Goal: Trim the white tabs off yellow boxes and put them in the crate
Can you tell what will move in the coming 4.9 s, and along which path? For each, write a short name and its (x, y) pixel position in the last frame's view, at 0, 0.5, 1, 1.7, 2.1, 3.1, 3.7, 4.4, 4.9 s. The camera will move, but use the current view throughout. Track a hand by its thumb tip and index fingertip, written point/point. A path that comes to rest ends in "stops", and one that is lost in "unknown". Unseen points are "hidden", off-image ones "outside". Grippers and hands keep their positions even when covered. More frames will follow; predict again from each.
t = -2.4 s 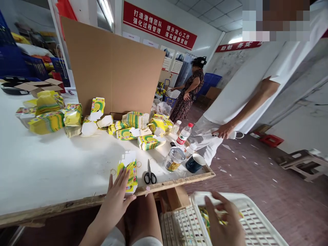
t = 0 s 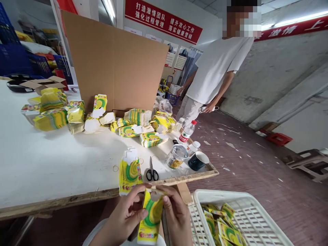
yellow carton with green swirl: (132, 171) (132, 171) (132, 171) (136, 179) (139, 190) (145, 204) (147, 206) (146, 202) (148, 208)
left hand: (148, 207)/(150, 184) (148, 204)/(152, 183) (154, 207)/(156, 189) (138, 196)/(141, 174) (133, 181)/(141, 173) (142, 196)/(145, 179) (147, 199)/(148, 179) (145, 196)/(149, 179) (149, 199)/(151, 180)
right hand: (166, 197)/(161, 187) (153, 199)/(154, 185) (159, 195)/(154, 187) (150, 179)/(151, 176) (149, 189)/(148, 183) (155, 192)/(155, 178) (168, 186)/(164, 177) (154, 193)/(155, 181) (155, 192)/(152, 184)

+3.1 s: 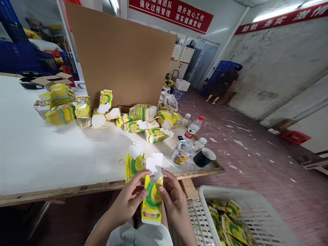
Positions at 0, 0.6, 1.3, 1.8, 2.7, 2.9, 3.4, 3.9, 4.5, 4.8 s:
yellow carton with green swirl: (138, 164) (138, 164) (138, 164) (138, 164) (146, 170) (145, 178) (145, 183) (152, 190) (155, 201) (153, 197)
left hand: (148, 189)/(151, 173) (153, 192)/(154, 173) (152, 189)/(155, 173) (156, 192)/(157, 175) (138, 174)/(137, 161) (139, 173)/(141, 163) (141, 173)/(145, 170) (148, 185)/(147, 167) (152, 195)/(154, 176) (151, 193)/(155, 175)
right hand: (161, 186)/(161, 173) (175, 181)/(170, 172) (160, 187)/(161, 176) (161, 185)/(158, 178) (155, 170)/(156, 167) (155, 178)/(154, 174) (149, 186)/(148, 186) (158, 185)/(161, 170) (171, 185)/(165, 178) (160, 187)/(160, 175)

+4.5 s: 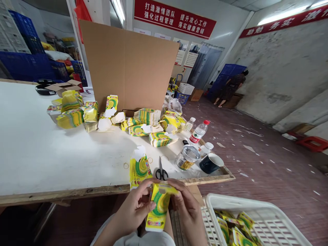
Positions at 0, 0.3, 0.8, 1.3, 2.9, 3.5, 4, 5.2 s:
yellow carton with green swirl: (159, 206) (158, 202) (159, 202) (246, 218) hidden hidden hidden hidden
yellow carton with green swirl: (141, 169) (141, 169) (141, 169) (141, 169) (152, 191) (132, 174) (139, 180) (150, 200)
left hand: (157, 201)/(158, 181) (156, 198)/(160, 179) (158, 199)/(160, 178) (143, 182)/(146, 168) (153, 190)/(151, 171) (129, 171)/(120, 160) (136, 177)/(131, 164) (153, 196)/(155, 178)
right hand: (176, 191)/(169, 184) (164, 192)/(164, 180) (164, 193)/(164, 180) (198, 189)/(201, 184) (162, 189)/(164, 175) (148, 163)/(145, 160) (150, 163)/(148, 159) (157, 189)/(158, 177)

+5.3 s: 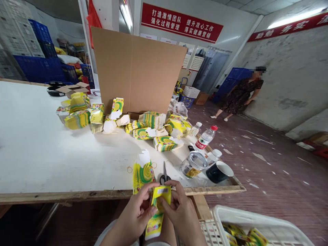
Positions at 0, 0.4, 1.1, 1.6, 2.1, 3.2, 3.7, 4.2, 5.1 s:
yellow carton with green swirl: (157, 211) (156, 209) (157, 211) (162, 221) outside hidden hidden hidden hidden
yellow carton with green swirl: (146, 174) (146, 174) (146, 174) (146, 174) (147, 175) (152, 196) (161, 204) (164, 219) (164, 213)
left hand: (160, 206)/(161, 185) (158, 205)/(159, 183) (158, 207)/(161, 187) (166, 210)/(167, 192) (150, 189)/(153, 175) (151, 187)/(156, 183) (157, 202)/(155, 181) (163, 214)/(164, 188) (162, 211)/(166, 189)
right hand: (162, 198)/(164, 186) (161, 195)/(163, 184) (162, 199)/(163, 186) (170, 199)/(166, 193) (215, 203)/(214, 198) (157, 201)/(157, 203) (168, 201)/(172, 184) (182, 201)/(182, 188) (167, 200)/(170, 188)

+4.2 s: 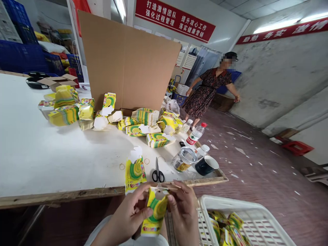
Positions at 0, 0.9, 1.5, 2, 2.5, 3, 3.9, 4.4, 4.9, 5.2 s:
yellow carton with green swirl: (155, 212) (155, 207) (155, 205) (158, 204) (156, 206) (157, 211) (160, 213) hidden hidden hidden
yellow carton with green swirl: (136, 172) (136, 172) (136, 172) (136, 172) (136, 172) (136, 172) (136, 172) (138, 171) (147, 171) (148, 173)
left hand: (155, 208)/(156, 183) (154, 205)/(158, 183) (153, 204)/(157, 182) (155, 203)/(160, 183) (156, 203)/(160, 183) (158, 204)/(159, 182) (160, 206)/(159, 182) (146, 186)/(146, 169) (134, 177)/(129, 161) (128, 175)/(124, 160)
right hand: (173, 194)/(173, 182) (159, 194)/(161, 182) (158, 195)/(161, 182) (160, 195)/(162, 184) (161, 195)/(162, 183) (160, 196)/(161, 183) (167, 194)/(163, 182) (226, 203)/(228, 195) (156, 171)/(155, 166) (159, 175)/(158, 166)

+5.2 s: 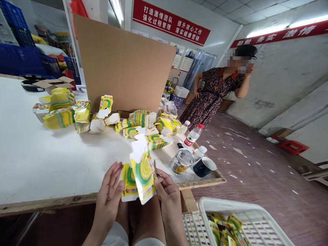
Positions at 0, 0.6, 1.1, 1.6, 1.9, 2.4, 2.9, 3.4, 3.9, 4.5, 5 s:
yellow carton with green swirl: (144, 176) (143, 201) (151, 210) (154, 217) (154, 215) (153, 215) hidden hidden hidden hidden hidden
yellow carton with green swirl: (129, 181) (129, 181) (129, 181) (129, 181) (129, 181) (129, 181) (134, 175) (141, 175) (137, 197) (143, 196) (147, 212)
left hand: (123, 179)/(119, 164) (142, 189)/(147, 184) (147, 203)/(148, 182) (151, 211)/(156, 191) (151, 211)/(157, 189) (152, 209)/(155, 188) (135, 188)/(137, 172) (131, 182)/(131, 169) (135, 191)/(146, 184) (142, 191)/(135, 174) (150, 210)/(147, 181)
right hand: (155, 179)/(154, 169) (149, 202)/(147, 198) (159, 201)/(160, 183) (175, 197)/(168, 187) (158, 203)/(157, 189) (158, 201)/(157, 186) (208, 204)/(214, 195) (151, 181)/(152, 175) (150, 198)/(148, 195) (152, 197)/(155, 185) (163, 194)/(162, 185)

